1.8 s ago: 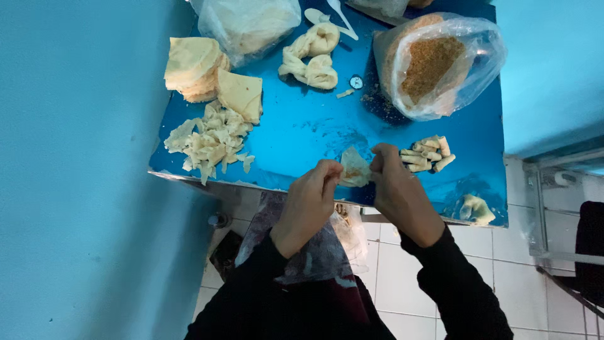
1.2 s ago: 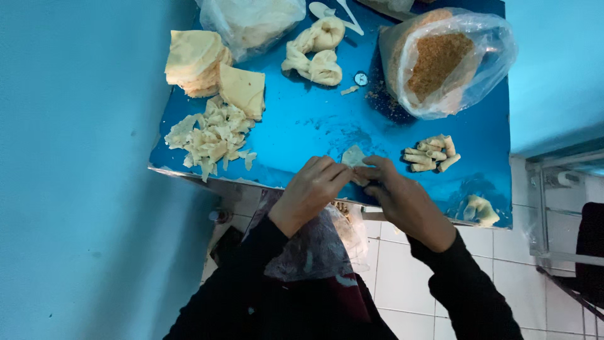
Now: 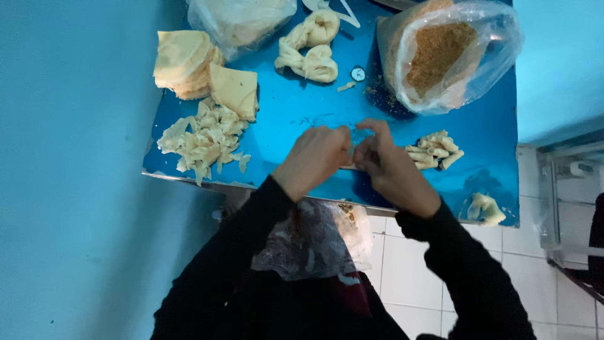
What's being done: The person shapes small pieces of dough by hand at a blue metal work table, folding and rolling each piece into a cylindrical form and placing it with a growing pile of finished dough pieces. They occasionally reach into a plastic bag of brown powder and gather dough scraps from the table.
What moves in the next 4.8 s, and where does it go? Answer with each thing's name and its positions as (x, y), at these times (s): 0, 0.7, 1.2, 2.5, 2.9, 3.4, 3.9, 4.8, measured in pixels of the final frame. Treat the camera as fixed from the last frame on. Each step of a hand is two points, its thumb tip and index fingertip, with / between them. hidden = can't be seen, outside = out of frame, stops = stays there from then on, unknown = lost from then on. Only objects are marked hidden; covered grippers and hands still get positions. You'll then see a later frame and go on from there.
thin pastry wrapper piece: (350, 162) (352, 163) (352, 153) (453, 161) stops
small stack of pastry wrappers: (235, 90) (235, 90) (235, 90) (236, 90) (238, 90) (258, 90) (202, 124) (338, 171)
left hand: (347, 158)/(340, 149) (341, 179)/(344, 174) (355, 170)/(344, 131) (246, 132)/(238, 114) (245, 130)/(236, 121) (254, 89)/(249, 72) (171, 111)/(200, 89) (263, 148)/(311, 110)
right hand: (360, 164)/(362, 127) (365, 173)/(369, 141) (375, 183)/(363, 142) (260, 83)/(261, 39) (248, 80)/(250, 35) (285, 86)/(286, 48) (276, 108)/(268, 77) (332, 190)/(355, 142)

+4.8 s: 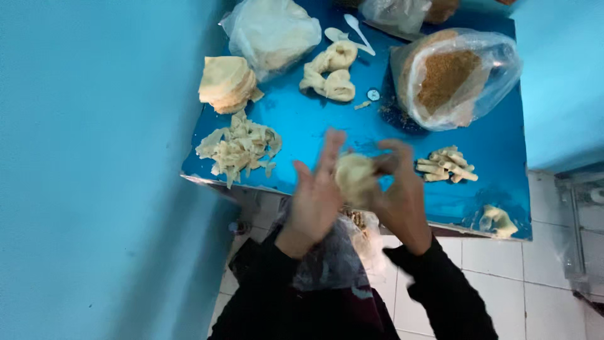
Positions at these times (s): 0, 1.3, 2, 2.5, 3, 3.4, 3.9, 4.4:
small stack of pastry wrappers: (356, 179) (340, 192) (341, 199) (335, 195) (342, 192) (345, 197) (306, 159) (301, 161)
torn pastry wrapper piece: hidden hidden (341, 156) (272, 145) stops
thin pastry wrapper piece: hidden hidden hidden hidden (345, 197) (355, 204) (370, 170) (365, 187)
left hand: (288, 157)/(331, 126) (321, 184)/(335, 165) (315, 187)/(330, 173) (305, 187)/(329, 170) (319, 185)/(337, 169) (351, 195)/(342, 172) (307, 151)/(278, 130) (348, 210)/(355, 204)
right hand: (348, 200)/(370, 155) (362, 208)/(362, 180) (349, 148)/(352, 117) (344, 210)/(342, 182) (357, 201)/(365, 179) (369, 202)/(377, 172) (386, 179)/(382, 170) (505, 250)/(486, 220)

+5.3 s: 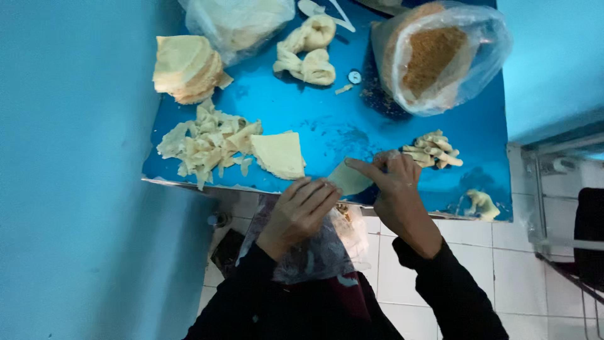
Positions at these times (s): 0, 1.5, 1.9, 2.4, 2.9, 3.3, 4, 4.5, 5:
thin pastry wrapper piece: (349, 178) (350, 179) (350, 179) (345, 178) (350, 177) (352, 175) (351, 166) (349, 170) (353, 175)
left hand: (324, 200)/(338, 189) (322, 196)/(325, 185) (333, 191)/(322, 181) (328, 187)/(320, 181) (337, 185)/(331, 177) (335, 199)/(347, 183) (342, 186)/(345, 178) (343, 171)/(340, 170) (333, 185)/(336, 178)
right hand: (376, 183)/(350, 163) (403, 70)/(424, 26) (389, 124)/(400, 99) (364, 188)/(356, 173) (371, 185)/(377, 162) (375, 187)/(375, 159) (357, 174)/(357, 144) (357, 174)/(356, 138) (362, 179)/(364, 152)

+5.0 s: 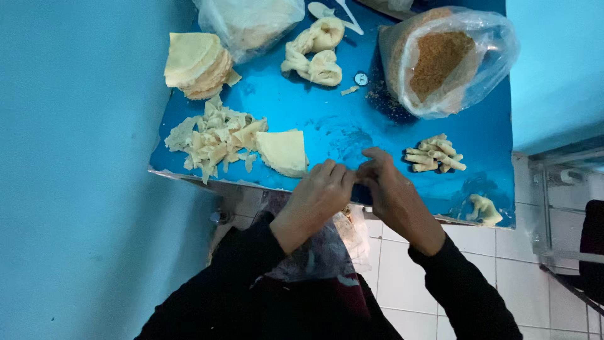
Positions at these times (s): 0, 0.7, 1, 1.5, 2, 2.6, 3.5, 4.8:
thin pastry wrapper piece: (357, 177) (375, 159) (388, 151) (413, 136) stops
thin pastry wrapper piece: hidden hidden hidden (289, 143) (340, 149) (410, 132) (348, 177) (350, 179)
thin pastry wrapper piece: hidden hidden hidden hidden (281, 147) (252, 142) (257, 154) (257, 154)
left hand: (336, 186)/(340, 179) (320, 180)/(308, 146) (280, 183)/(274, 157) (282, 190)/(292, 158) (319, 177)/(306, 148) (278, 152)/(266, 129) (336, 203)/(335, 192) (332, 196)/(333, 186)
right hand: (365, 180)/(368, 154) (379, 165)/(391, 137) (417, 157)/(413, 129) (305, 147)/(310, 122) (351, 150)/(363, 126) (422, 140)/(443, 115) (392, 196)/(370, 176) (409, 75)/(432, 32)

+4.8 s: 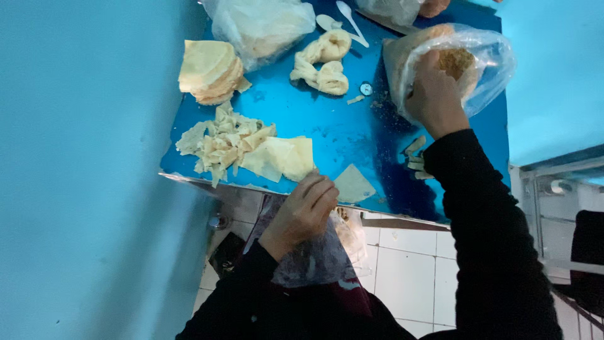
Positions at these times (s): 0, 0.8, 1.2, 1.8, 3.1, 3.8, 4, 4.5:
thin pastry wrapper piece: (353, 185) (345, 184) (349, 185) (354, 183) (354, 179) (357, 173) (353, 183) (344, 175)
left hand: (335, 202)/(336, 191) (336, 195)/(327, 189) (336, 191)/(329, 185) (339, 203)/(346, 190) (339, 194)/(343, 185) (337, 185)/(342, 176) (336, 198)/(339, 189) (348, 185)/(333, 148)
right hand: (409, 86)/(433, 47) (350, 193)/(353, 177) (365, 201)/(365, 173) (376, 190)/(378, 161) (360, 193)/(363, 163) (361, 181)/(359, 154) (363, 187)/(365, 155) (358, 188)/(355, 155)

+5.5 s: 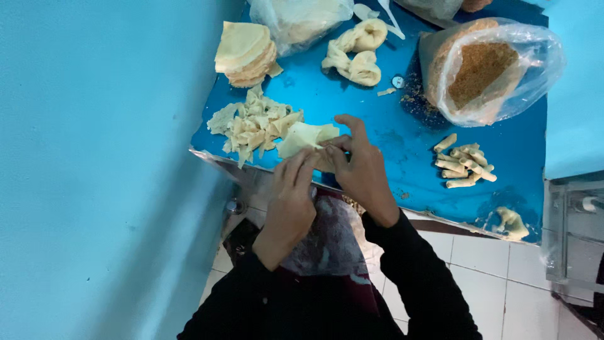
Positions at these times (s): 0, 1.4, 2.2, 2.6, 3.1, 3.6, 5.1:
thin pastry wrapper piece: (313, 139) (373, 178) (460, 158) (383, 171) (374, 179) stops
thin pastry wrapper piece: hidden (360, 184) (305, 134) stops
left hand: (304, 190)/(314, 155) (357, 183)/(367, 167) (306, 139)/(306, 132) (358, 193)/(368, 181) (350, 199)/(360, 186) (351, 196)/(366, 187) (355, 183)/(354, 171)
right hand: (332, 148)/(339, 118) (391, 178)/(397, 160) (448, 168)/(467, 148) (476, 220)/(466, 195) (498, 269)/(485, 229) (394, 208)/(393, 174) (452, 74)/(492, 28)

